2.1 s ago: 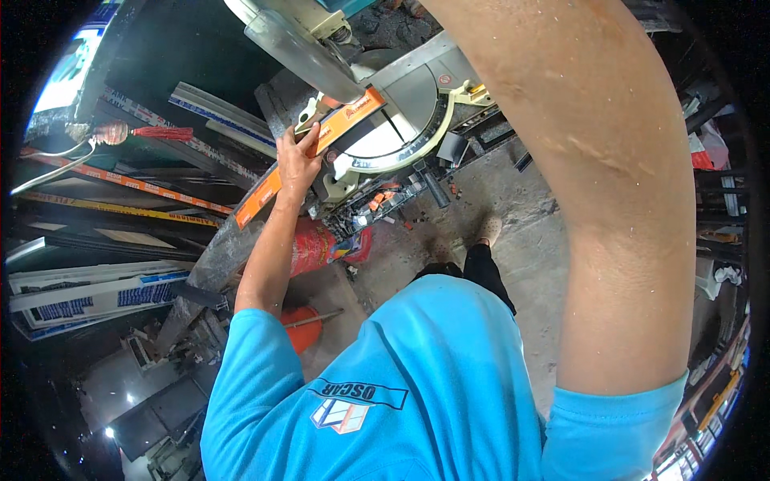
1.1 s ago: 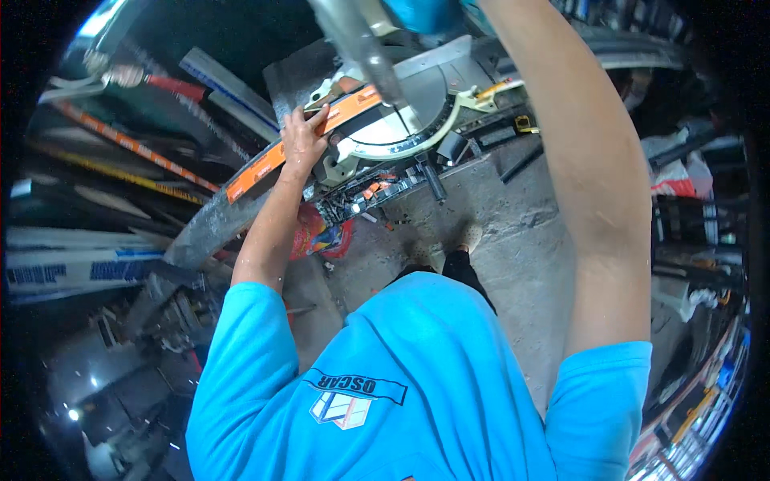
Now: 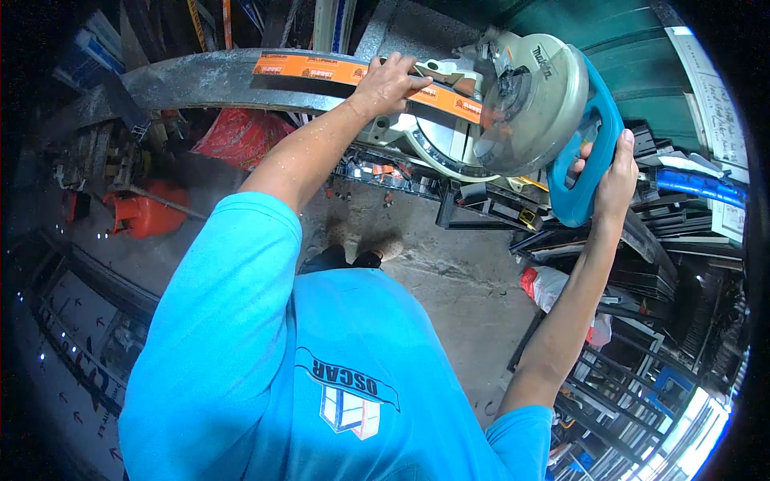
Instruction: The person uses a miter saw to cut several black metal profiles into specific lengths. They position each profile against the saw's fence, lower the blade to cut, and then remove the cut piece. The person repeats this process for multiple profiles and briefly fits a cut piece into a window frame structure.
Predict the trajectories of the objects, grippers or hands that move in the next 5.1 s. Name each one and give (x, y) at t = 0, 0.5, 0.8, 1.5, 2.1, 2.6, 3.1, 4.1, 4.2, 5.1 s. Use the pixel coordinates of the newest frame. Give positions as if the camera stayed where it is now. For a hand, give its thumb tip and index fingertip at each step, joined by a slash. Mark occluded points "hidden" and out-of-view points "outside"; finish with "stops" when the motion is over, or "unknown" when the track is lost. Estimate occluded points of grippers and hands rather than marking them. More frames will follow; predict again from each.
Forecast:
black metal profile with orange film: (378, 84) (378, 83) (379, 82) (375, 82) (378, 80) (379, 81) (377, 81) (399, 39) outside (372, 80)
miter saw head with teal handle: (544, 111) (544, 111) (544, 112) (543, 112) (541, 111) (540, 112) (540, 112) (568, 94) (567, 97) (565, 82)
left hand: (403, 92)/(430, 81) (402, 95)/(430, 80) (400, 95)/(430, 81) (403, 96)/(429, 81) (403, 100)/(430, 82) (405, 97)/(430, 82) (404, 99)/(431, 80) (378, 60)/(388, 24) outside (342, 85)/(334, 84)
right hand: (631, 131)/(594, 139) (629, 133)/(593, 141) (628, 134)/(592, 144) (626, 136)/(591, 144) (626, 137)/(591, 145) (623, 139)/(589, 147) (622, 140)/(588, 148) (651, 70)/(615, 90) (651, 73)/(615, 92) (652, 41)/(619, 48)

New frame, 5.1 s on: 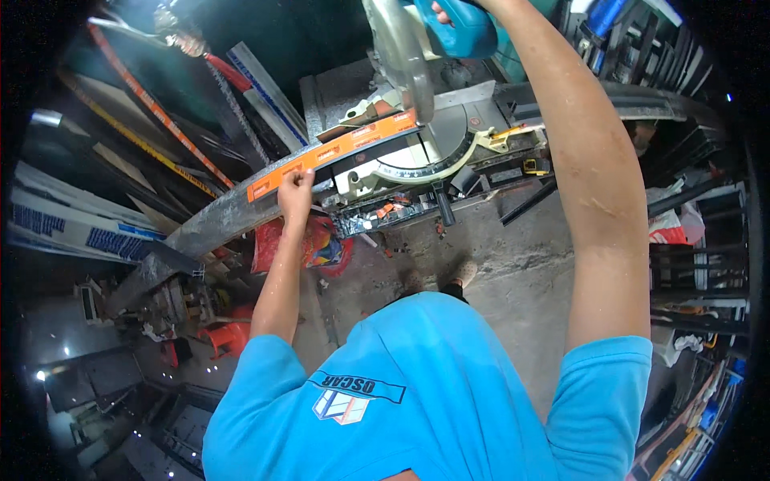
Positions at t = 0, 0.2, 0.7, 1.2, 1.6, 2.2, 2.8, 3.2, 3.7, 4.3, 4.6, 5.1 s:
miter saw head with teal handle: (419, 42) (411, 40) (388, 48) (388, 48) (386, 49) (385, 49) (382, 48) (388, 46) (375, 52) (420, 57) (422, 51) (425, 78)
left hand: (311, 172)/(307, 174) (346, 166)/(340, 137) (339, 156)/(349, 129) (341, 154)/(351, 129) (340, 155)/(350, 129) (339, 154)/(350, 129) (338, 155)/(348, 129) (338, 154)/(348, 128) (339, 154)/(348, 129) (350, 153)/(355, 129) (352, 152)/(360, 130) (358, 153)/(363, 127)
right hand: outside outside outside outside outside outside outside outside outside outside outside (473, 12)/(469, 55)

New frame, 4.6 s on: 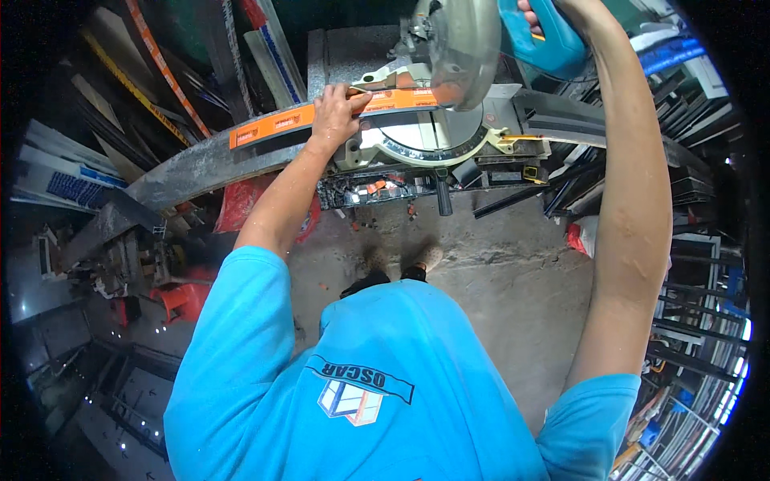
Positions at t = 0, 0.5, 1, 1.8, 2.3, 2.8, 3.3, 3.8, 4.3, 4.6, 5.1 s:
black metal profile with orange film: (337, 113) (335, 115) (337, 114) (336, 112) (336, 111) (335, 112) (336, 112) (337, 112) (342, 113) (312, 125) (284, 106)
miter saw head with teal handle: (481, 38) (478, 66) (481, 68) (478, 68) (476, 69) (474, 72) (473, 74) (472, 76) (479, 44) (475, 40) (474, 21)
left hand: (355, 117)/(371, 96) (362, 119)/(375, 94) (361, 118)/(377, 94) (361, 119)/(376, 95) (362, 119)/(375, 95) (359, 116)/(374, 94) (360, 118)/(374, 95) (363, 121)/(375, 95) (358, 121)/(368, 98) (320, 131)/(337, 108) (295, 117)/(275, 84)
right hand: outside (553, 26)/(528, 61) (558, 39)/(529, 68) (558, 41)/(529, 71) (556, 43)/(528, 71) (554, 47)/(527, 70) (554, 51)/(526, 73) (553, 53)/(524, 79) outside/(528, 15) outside (470, 95)/(488, 90)

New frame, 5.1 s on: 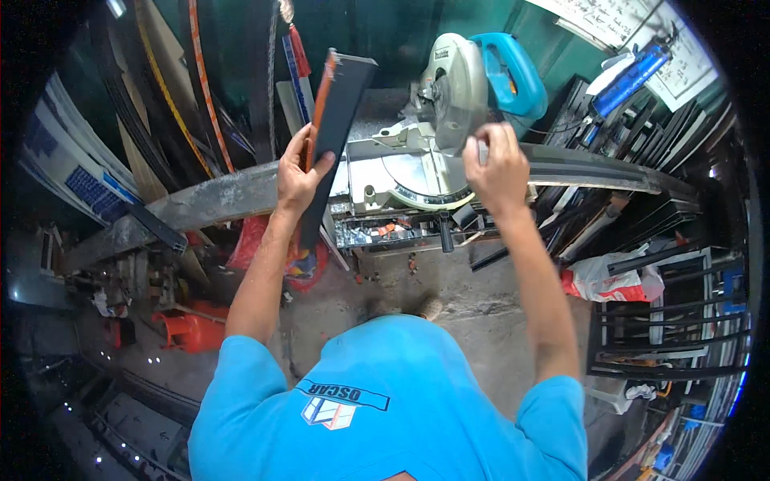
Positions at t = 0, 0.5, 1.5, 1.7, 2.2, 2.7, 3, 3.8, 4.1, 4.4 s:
black metal profile with orange film: (325, 144) (371, 184) (419, 213) (433, 222) (454, 245) stops
miter saw head with teal handle: (472, 84) (472, 70) (471, 54) (468, 58) (472, 59) (470, 62) (470, 79) (474, 104) stops
left hand: (334, 154)/(318, 125) (381, 185)/(370, 181) (414, 187)/(412, 190) (428, 190)/(427, 199) (453, 210)/(450, 221) stops
right hand: (469, 141)/(482, 137) (461, 129)/(483, 139) (446, 61)/(455, 28) (454, 84)/(456, 33) (476, 46)/(502, 33) (469, 46)/(503, 10) (471, 71)/(497, 32) (473, 95)/(507, 58) (474, 98)/(509, 60) unknown

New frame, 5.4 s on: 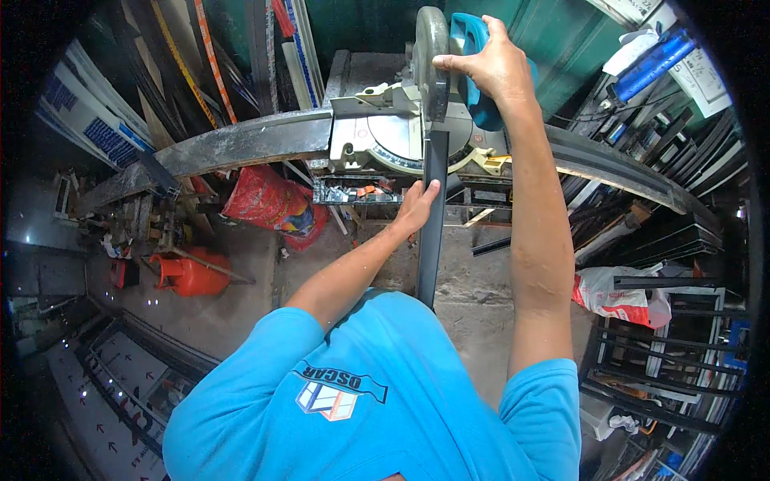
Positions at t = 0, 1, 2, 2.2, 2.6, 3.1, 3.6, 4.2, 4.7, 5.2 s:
black metal profile with orange film: (433, 218) (434, 217) (433, 218) (424, 217) (357, 201) (371, 209) (383, 184) (427, 197) (431, 206) (434, 213)
miter saw head with teal handle: (451, 69) (452, 72) (458, 60) (451, 43) (424, 38) (424, 38) (424, 38) (423, 18) (434, 11) (446, 11)
left hand: (435, 180)/(431, 195) (436, 180)/(435, 194) (436, 179)/(434, 194) (419, 176)/(423, 188) (291, 180)/(311, 180) (361, 200)/(379, 210) (396, 200)/(389, 191) (428, 178)/(428, 182) (435, 182)/(432, 193) (439, 194)/(436, 200)
right hand: (435, 63)/(485, 24) (437, 74)/(490, 30) (440, 51)/(490, 12) (432, 30)/outside (457, 56)/(450, 36) (381, 219)/(375, 196) (416, 145)/(423, 113) (454, 45)/(452, 9) (445, 11)/outside outside

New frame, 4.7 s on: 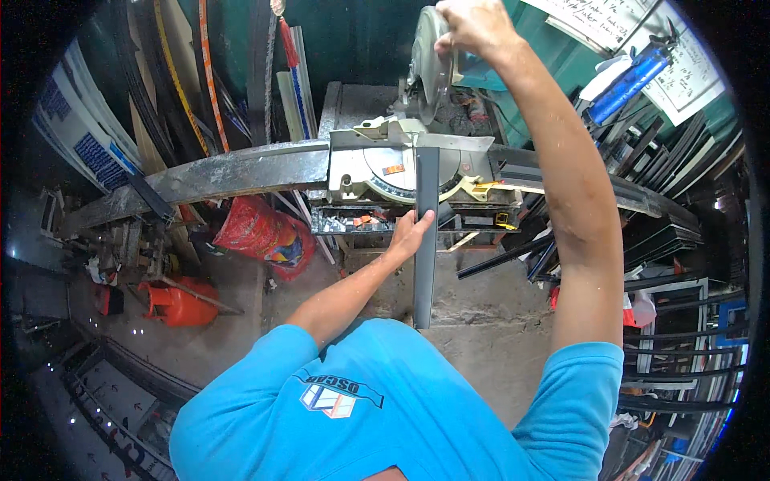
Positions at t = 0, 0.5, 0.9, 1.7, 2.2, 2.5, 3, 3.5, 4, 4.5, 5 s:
miter saw head with teal handle: (450, 58) (455, 55) (455, 69) (460, 85) (459, 88) (458, 97) (467, 103) (467, 107) stops
right hand: (449, 52)/(453, 17) (445, 26)/(458, 24) (448, 43)/(468, 32) (449, 63)/(486, 32) (449, 62)/(485, 29) (449, 73)/(489, 41) (446, 80)/(487, 49) (447, 83)/(489, 53) (447, 86)/(489, 55) stops

